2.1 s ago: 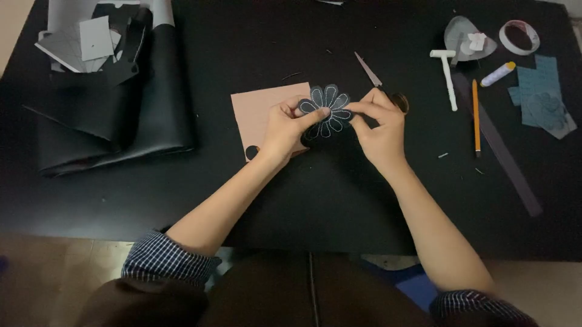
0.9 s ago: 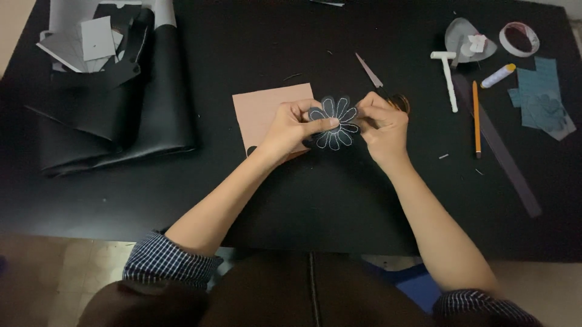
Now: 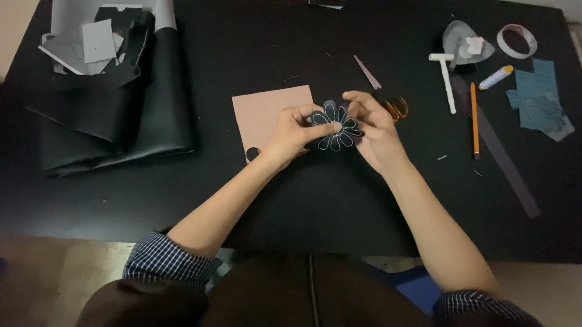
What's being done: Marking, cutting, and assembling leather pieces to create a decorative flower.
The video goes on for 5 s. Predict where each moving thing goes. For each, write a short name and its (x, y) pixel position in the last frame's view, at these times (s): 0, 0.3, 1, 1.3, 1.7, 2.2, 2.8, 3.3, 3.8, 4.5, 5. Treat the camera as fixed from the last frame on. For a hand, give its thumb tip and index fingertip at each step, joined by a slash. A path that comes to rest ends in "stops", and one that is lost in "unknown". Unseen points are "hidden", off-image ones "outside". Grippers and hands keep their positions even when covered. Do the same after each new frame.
leather daisy flower: (335, 126) (327, 111) (288, 81) (284, 91) (316, 107) (323, 108) (326, 109) (331, 109) (333, 114) (335, 117) (341, 131)
sewing needle with thread: hidden (370, 92) (318, 133) (348, 107) (337, 128) (329, 116) (330, 116) (331, 116) (336, 116) hidden hidden
left hand: (340, 128)/(336, 119) (332, 113)/(324, 111) (290, 89)/(282, 95) (286, 88)/(277, 99) (319, 108)/(309, 98) (322, 106)/(318, 99) (324, 107)/(322, 102) (326, 109)/(326, 101) (327, 118)/(332, 110) (333, 112)/(331, 103) (339, 129)/(338, 120)
right hand: (348, 125)/(343, 96) (375, 89)/(368, 92) (313, 141)/(320, 159) (355, 110)/(348, 106) (362, 106)/(351, 113) (331, 121)/(328, 120) (331, 122)/(328, 118) (335, 117)/(328, 118) (339, 115)/(331, 123) (363, 95)/(348, 100) (375, 92)/(368, 100)

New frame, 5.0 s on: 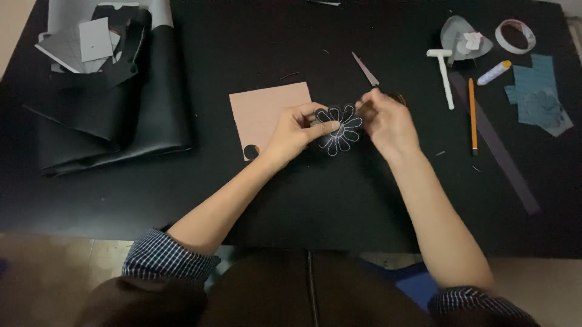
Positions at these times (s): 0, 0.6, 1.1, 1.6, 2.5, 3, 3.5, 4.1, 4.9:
leather daisy flower: (338, 128) (332, 128) (333, 130) (332, 119) (349, 128) (324, 140) stops
orange-handled scissors: (376, 86) (376, 86) (376, 86) (376, 86) (376, 86) (378, 89) (403, 129) (388, 154) (381, 153)
sewing needle with thread: hidden (392, 96) (398, 94) (410, 77) (335, 115) (313, 97) stops
left hand: (337, 126)/(336, 118) (338, 125)/(336, 109) (340, 126)/(338, 108) (327, 118)/(336, 112) (340, 121)/(338, 117) (314, 92)/(312, 91) (309, 92)/(312, 94) (306, 94)/(309, 92) (305, 95)/(308, 93)
right hand: (373, 89)/(366, 97) (409, 78)/(401, 83) (416, 76)/(407, 79) (415, 75)/(415, 64) (342, 107)/(341, 104) (389, 107)/(395, 104) (417, 146)/(415, 127) (399, 173)/(412, 164) (393, 171)/(399, 167)

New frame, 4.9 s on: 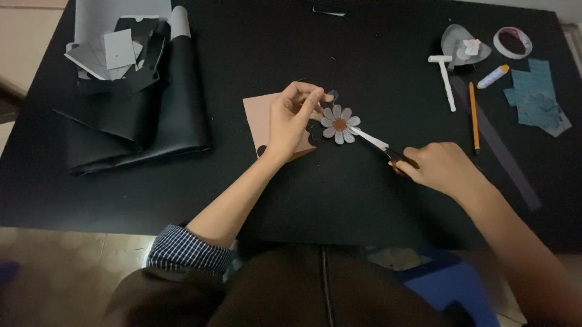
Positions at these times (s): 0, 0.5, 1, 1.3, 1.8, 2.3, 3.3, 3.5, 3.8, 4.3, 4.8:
leather daisy flower: (340, 124) (340, 124) (340, 124) (340, 124) (339, 109) (349, 101) (339, 95) (342, 99) (338, 102) (348, 94) (338, 97)
orange-handled scissors: (389, 150) (425, 94) (410, 94) stops
sewing needle with thread: (327, 95) (323, 100) hidden hidden hidden (292, 108) hidden hidden hidden hidden hidden
left hand: (319, 94)/(322, 93) (320, 99)/(324, 97) (295, 116)/(297, 94) (307, 110)/(312, 82) (321, 91)/(324, 76) (335, 99)/(350, 100) (346, 116)/(329, 73) (344, 117)/(336, 77) (345, 118)/(336, 78) (345, 109)/(322, 64) (331, 107)/(329, 106)
right hand: (400, 168)/(406, 164) (433, 115)/(433, 106) (414, 102)/(423, 106) (350, 125)/(356, 106) (345, 108)/(354, 91) (358, 100)/(352, 96) (377, 94)/(377, 81) (381, 91)/(363, 92) (351, 110)/(354, 99) (359, 102)/(357, 104) (370, 95)/(356, 114)

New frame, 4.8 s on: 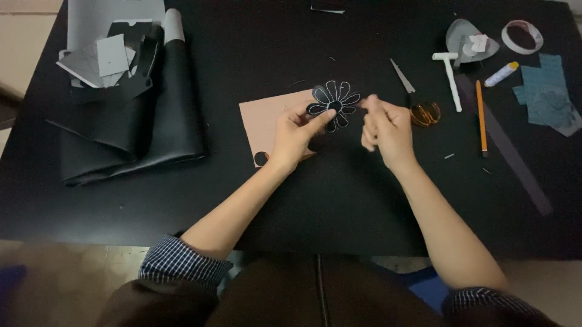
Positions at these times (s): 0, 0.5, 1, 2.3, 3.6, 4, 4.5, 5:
leather daisy flower: (335, 106) (336, 121) (343, 113) hidden (362, 107) stops
sewing needle with thread: hidden hidden hidden hidden (306, 130) (360, 150) (481, 85) (477, 90)
white thread spool with yellow core: (502, 74) (502, 74) (502, 74) (502, 74) (502, 74) (502, 74) (502, 74) (490, 64)
left hand: (329, 113)/(328, 111) (339, 121)/(342, 116) (325, 107)/(332, 93) (284, 196)/(278, 173) (302, 128)/(302, 122) (363, 161)/(363, 153) (378, 173)/(386, 167) (366, 163)/(376, 155)
right hand: (370, 100)/(356, 120) (356, 113)/(355, 116) (360, 103)/(360, 115) (327, 121)/(326, 119) (308, 134)/(317, 134) (361, 149)/(366, 146) (507, 71)/(516, 75) (483, 75)/(481, 71)

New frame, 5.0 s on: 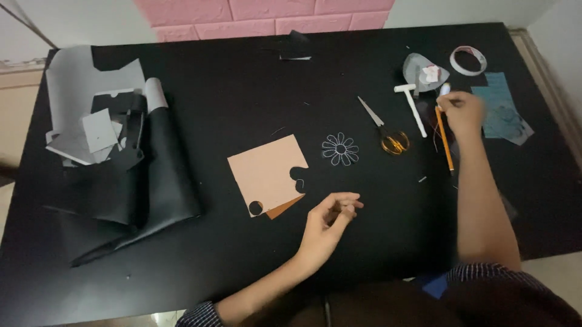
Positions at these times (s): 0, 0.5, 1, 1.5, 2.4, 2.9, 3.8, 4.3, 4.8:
sewing needle with thread: (437, 114) hidden hidden hidden (308, 151) (305, 156) (313, 163) hidden hidden
white thread spool with yellow core: (445, 91) (422, 105) (415, 99) (395, 111) (280, 145) (283, 145) (296, 154) (304, 144) (421, 73)
left hand: (351, 207)/(359, 197) (335, 183)/(342, 174) (328, 177)/(337, 173) (327, 172)/(328, 158) (289, 149)/(285, 142) (294, 155)/(286, 147) (309, 161)/(305, 157) (318, 170)/(306, 146) (295, 158)/(295, 143)
right hand: (440, 102)/(438, 97) (440, 94)/(437, 93) (416, 107)/(409, 107) (390, 107)/(388, 105) (312, 150)/(308, 147) (308, 155)/(307, 155) (311, 159)/(312, 157) (316, 153)/(315, 138) (426, 80)/(443, 69)

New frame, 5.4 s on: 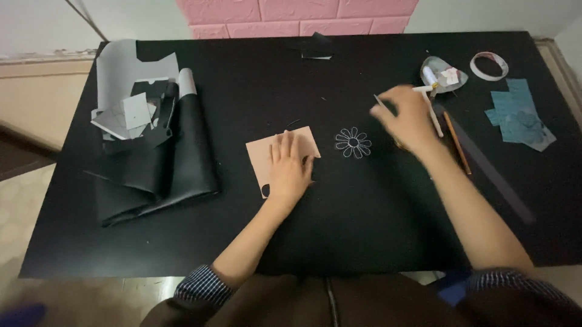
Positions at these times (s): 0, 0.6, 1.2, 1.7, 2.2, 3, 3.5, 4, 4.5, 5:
leather daisy flower: (353, 143) (364, 167) (327, 125) (308, 100) stops
orange pencil: (457, 143) (457, 143) (457, 143) (457, 143) (457, 143) (451, 139) (481, 107) (360, 159) (387, 163) (366, 178)
peach and brown leather sheets: (283, 161) (303, 182) (303, 182) (303, 182) (303, 182) (302, 187) (322, 165) (310, 156) (304, 159) (309, 175)
left hand: (311, 157)/(297, 136) (325, 134)/(326, 111) (227, 48)/(222, 33) (254, 56)/(232, 17) (267, 80)/(264, 48) (310, 231)/(297, 198) (324, 203)/(313, 175) (300, 177)/(295, 146) (357, 254)/(360, 221) (354, 231)/(338, 190)
right hand: (373, 105)/(377, 98) (369, 176)/(364, 158) (333, 124)/(325, 121) (250, 157)/(213, 101) outside (454, 146)/(454, 147) (490, 128)/(485, 107) (363, 152)/(344, 136) (372, 145)/(353, 158) (336, 156)/(329, 151)

